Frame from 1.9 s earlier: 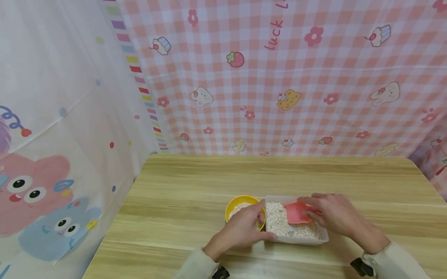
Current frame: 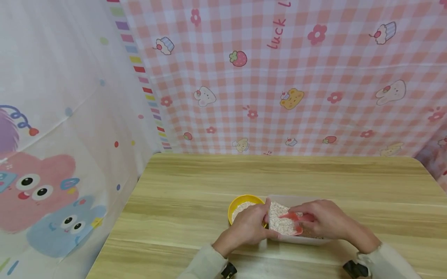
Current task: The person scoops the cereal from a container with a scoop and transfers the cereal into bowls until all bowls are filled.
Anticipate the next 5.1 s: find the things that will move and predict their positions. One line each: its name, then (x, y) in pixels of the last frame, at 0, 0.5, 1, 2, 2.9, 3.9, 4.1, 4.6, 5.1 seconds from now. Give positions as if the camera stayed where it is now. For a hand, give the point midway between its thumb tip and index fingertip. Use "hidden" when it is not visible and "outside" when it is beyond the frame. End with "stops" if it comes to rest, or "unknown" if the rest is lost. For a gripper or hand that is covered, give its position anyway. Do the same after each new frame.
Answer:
left hand: (272, 212) (272, 212) (272, 212) (272, 212) (251, 199) (232, 197) (234, 201) (239, 204) (242, 207)
right hand: (288, 214) (293, 212) (295, 209) stops

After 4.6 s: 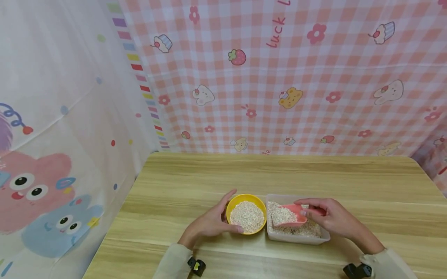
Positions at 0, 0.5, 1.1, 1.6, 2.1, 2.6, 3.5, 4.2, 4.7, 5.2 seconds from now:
pink plastic scoop: (294, 215) (294, 215) (295, 213) (295, 210) (291, 205) (284, 201) (265, 200) (256, 203) (253, 202) (254, 200)
right hand: (294, 205) (294, 205) (294, 205) (296, 202) (293, 197) (285, 193) (267, 193) (257, 194) stops

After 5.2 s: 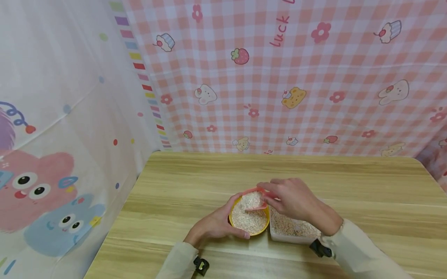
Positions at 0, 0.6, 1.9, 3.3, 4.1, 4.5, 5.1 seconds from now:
pink plastic scoop: (256, 200) (261, 199) (273, 197) (305, 210) (308, 212) (305, 212) (300, 213)
left hand: (246, 208) (245, 208) (245, 209) (244, 209) (261, 206) (273, 212) (274, 213)
right hand: (257, 191) (261, 191) (272, 191) (304, 203) (304, 204) (302, 204) (295, 204)

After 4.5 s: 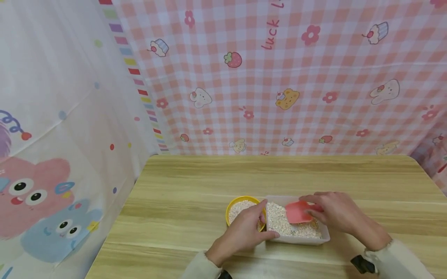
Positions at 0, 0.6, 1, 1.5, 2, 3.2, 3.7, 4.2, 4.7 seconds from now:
pink plastic scoop: (301, 212) (295, 213) (293, 220) (292, 221) (289, 222) (291, 221) (290, 219) stops
right hand: (298, 204) (291, 205) (288, 212) (288, 214) (284, 215) (288, 212) (290, 210) (291, 208) (292, 207)

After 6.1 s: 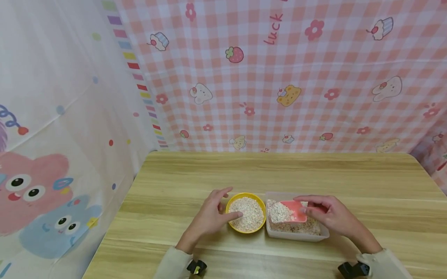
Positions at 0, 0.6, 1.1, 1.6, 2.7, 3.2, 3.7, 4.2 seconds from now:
pink plastic scoop: (293, 212) (293, 212) (293, 212) (292, 211) (271, 204) (259, 204) (256, 204) (254, 204)
left hand: (236, 198) (239, 204) (241, 206) stops
right hand: (295, 202) (294, 202) (294, 202) (294, 202) (271, 196) (261, 195) (256, 194) (254, 194)

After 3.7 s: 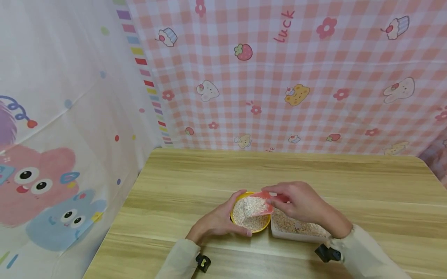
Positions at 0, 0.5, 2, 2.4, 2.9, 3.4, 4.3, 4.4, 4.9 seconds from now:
pink plastic scoop: (261, 204) (259, 204) (271, 204) (274, 202) (276, 198) (295, 197) (309, 213) (309, 214) (306, 221)
right hand: (262, 194) (259, 194) (270, 196) (272, 194) (274, 191) (295, 191) (307, 204) (307, 205) (304, 212)

